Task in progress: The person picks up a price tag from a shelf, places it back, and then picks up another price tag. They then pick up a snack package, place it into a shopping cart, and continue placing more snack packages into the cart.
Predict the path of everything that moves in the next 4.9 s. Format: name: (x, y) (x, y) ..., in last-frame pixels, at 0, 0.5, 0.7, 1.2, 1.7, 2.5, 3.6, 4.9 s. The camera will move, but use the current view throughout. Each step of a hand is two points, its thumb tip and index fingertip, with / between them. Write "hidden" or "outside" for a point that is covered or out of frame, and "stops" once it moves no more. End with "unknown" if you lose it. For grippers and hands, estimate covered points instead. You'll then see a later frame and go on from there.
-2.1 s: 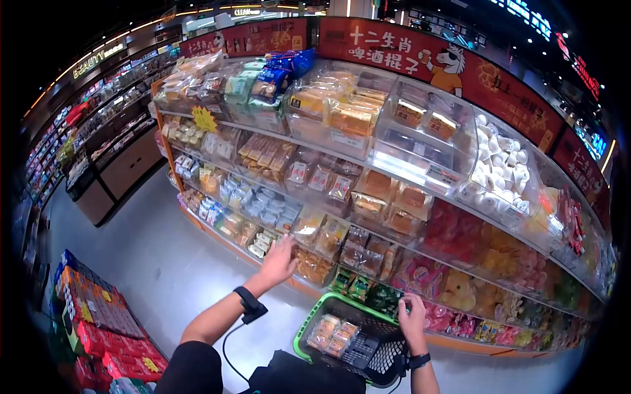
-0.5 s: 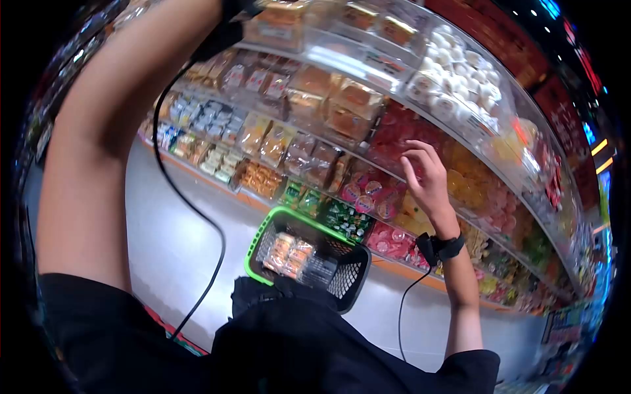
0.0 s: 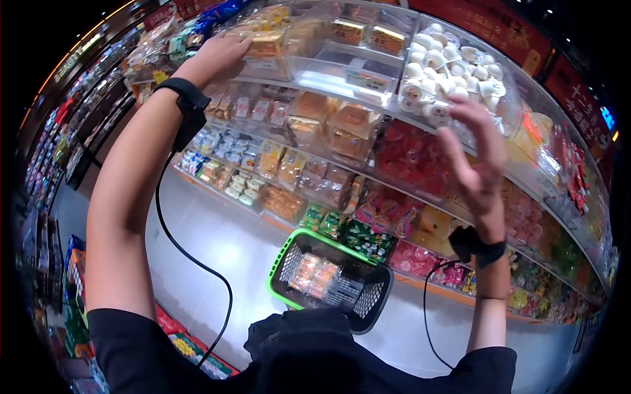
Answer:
price tag with orange stripe (19.90): (368, 78) (368, 78) (368, 78) (368, 78) (368, 78) (361, 61) (305, 162) (301, 177)
left hand: (237, 61)/(242, 47) (243, 45)/(247, 33) (246, 43)/(252, 27) (245, 40)/(244, 36) (252, 40)/(251, 28) (329, 69)/(335, 49) (295, 152)/(301, 156) (284, 171)/(290, 170)

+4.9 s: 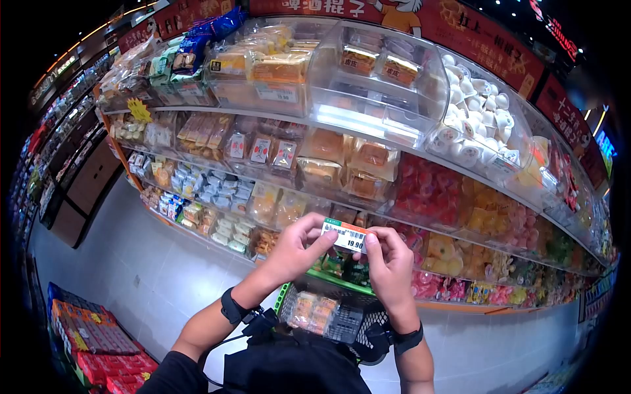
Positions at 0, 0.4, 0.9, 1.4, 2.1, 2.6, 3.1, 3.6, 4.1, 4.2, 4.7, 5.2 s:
price tag with orange stripe (19.90): (345, 236) (333, 243) (341, 244) (341, 238) (331, 233) (342, 228) (340, 225) (409, 105) (417, 108) (414, 109) (414, 110) (409, 119)
left hand: (334, 235)/(335, 230) (341, 249)/(335, 235) (330, 239)/(327, 225) (327, 237)/(319, 211) (318, 222)/(314, 209) (315, 212)/(320, 210) (324, 206)/(328, 202) (386, 108)/(385, 103) (396, 96)/(396, 95) (396, 95)/(397, 94) (397, 97)/(398, 97) (383, 112)/(390, 112)
right hand: (368, 236)/(364, 235) (356, 250)/(360, 244) (354, 251)/(358, 249) (357, 250)/(358, 248) (348, 242)/(346, 241) (359, 237)/(355, 237) (360, 230)/(358, 230) (431, 115)/(434, 113) (436, 118)/(437, 116) (437, 118)/(436, 117) (439, 121)/(438, 118) (433, 128)/(432, 123)

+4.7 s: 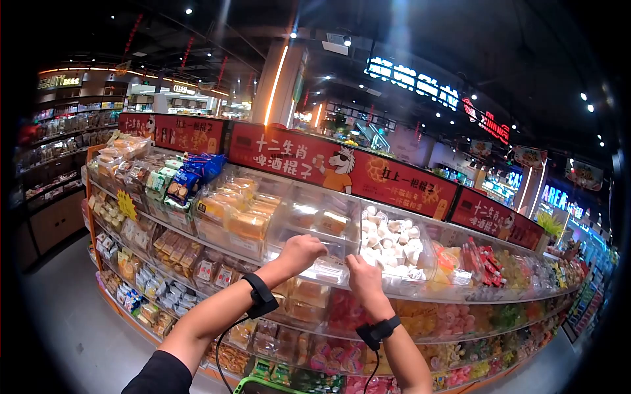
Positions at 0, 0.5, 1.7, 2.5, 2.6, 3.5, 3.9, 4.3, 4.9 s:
price tag with orange stripe (19.90): (333, 261) (331, 266) (346, 272) stops
price tag with orange stripe (13.80): (410, 281) (410, 281) (414, 277) (422, 270) (423, 272) (418, 295) (412, 300) (424, 310) (426, 323)
left hand: (322, 253)/(323, 253) (313, 263)/(318, 262) (406, 287)/(409, 277) (420, 275)/(417, 271) (419, 276)/(418, 273) (420, 296)/(416, 288) (410, 293)/(406, 293) (424, 303)/(421, 301) (419, 309)/(409, 321)
right hand: (351, 266)/(350, 264) (347, 270)/(347, 266) (415, 284)/(419, 278) (426, 277)/(429, 272) (426, 280)/(429, 275) (424, 299)/(421, 293) (425, 297)/(417, 298) (439, 306)/(427, 308) (441, 322)/(436, 318)

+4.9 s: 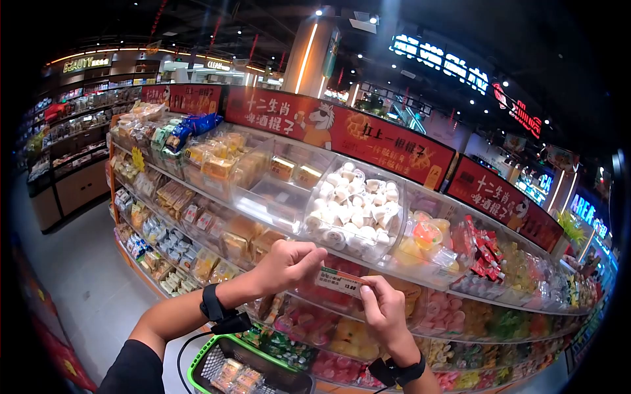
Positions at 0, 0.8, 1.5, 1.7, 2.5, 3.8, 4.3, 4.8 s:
price tag with orange stripe (13.80): (340, 283) (329, 302) (331, 302) (340, 293) (367, 274) (363, 266) (365, 271) (361, 265)
left hand: (324, 257)/(316, 271) (325, 281)/(306, 289) (315, 253)/(312, 287) (323, 263)/(316, 286) (354, 263)/(354, 263) (350, 250)/(359, 264) (345, 249)/(359, 260) (352, 268)/(353, 267)
right hand: (363, 288)/(360, 283) (351, 307)/(346, 299) (355, 309)/(348, 297) (363, 300)/(357, 291) (375, 278)/(377, 272) (369, 274)/(373, 270) (371, 282)/(366, 278) (379, 279)/(380, 268)

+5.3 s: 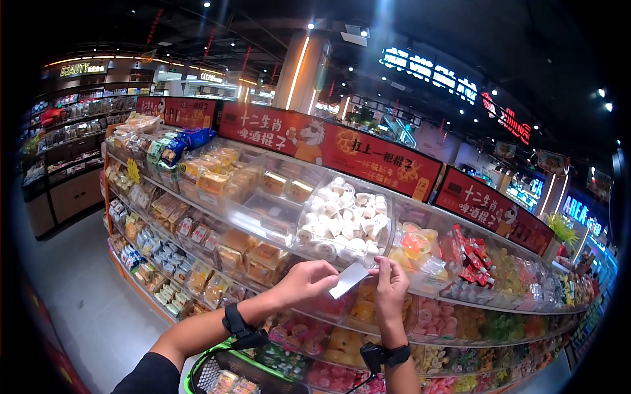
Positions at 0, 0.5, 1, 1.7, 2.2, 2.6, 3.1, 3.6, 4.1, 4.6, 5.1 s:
price tag with orange stripe (13.80): (349, 280) (353, 276) (355, 273) (366, 242) (362, 247) (360, 254) (359, 261) (361, 260) (361, 260) (361, 260) hidden
left hand: (337, 280)/(338, 277) (348, 284)/(345, 269) (350, 267)/(352, 270) (358, 244)/(359, 242) (348, 243)/(351, 243) (343, 251)/(353, 248) (335, 270)/(352, 248) (284, 331)/(287, 322) (247, 345)/(249, 342) (200, 253)/(201, 244) (197, 195)/(198, 185)
right hand: (374, 264)/(372, 260) (362, 268)/(358, 267) (362, 285)/(362, 269) (374, 251)/(377, 247) (372, 252)/(373, 248) (375, 260)/(374, 257) (369, 272)/(374, 257) (312, 340)/(312, 340) (265, 354)/(264, 353) (218, 274)/(221, 274) (205, 194)/(208, 188)

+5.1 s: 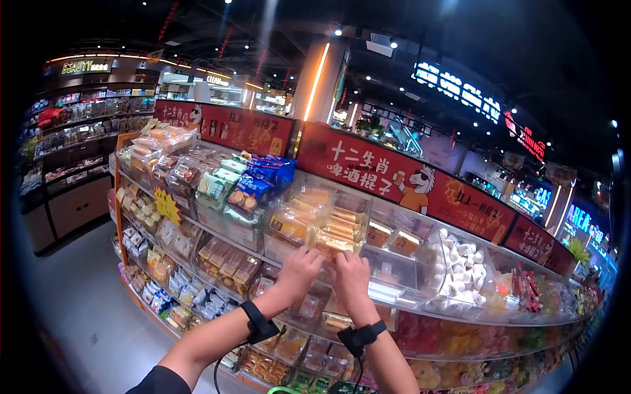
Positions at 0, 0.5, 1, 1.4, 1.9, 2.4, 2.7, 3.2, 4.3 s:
white price tag with orange stripe: (328, 264) (331, 259) (330, 259) (333, 258) (336, 256) (334, 274) (327, 282) (332, 279) (311, 275)
left hand: (319, 271)/(324, 259) (321, 267)/(320, 260) (319, 264)/(320, 257) (327, 262)/(322, 254) (326, 262)/(328, 257) (328, 272)/(326, 266) (319, 280)/(317, 278) stops
right hand: (330, 268)/(336, 261) (329, 265)/(334, 262) (340, 264)/(340, 260) (334, 265)/(342, 260) (334, 265)/(341, 254) (336, 276)/(333, 281) (348, 282)/(344, 287) (339, 276)/(333, 275) (329, 276)/(323, 281)

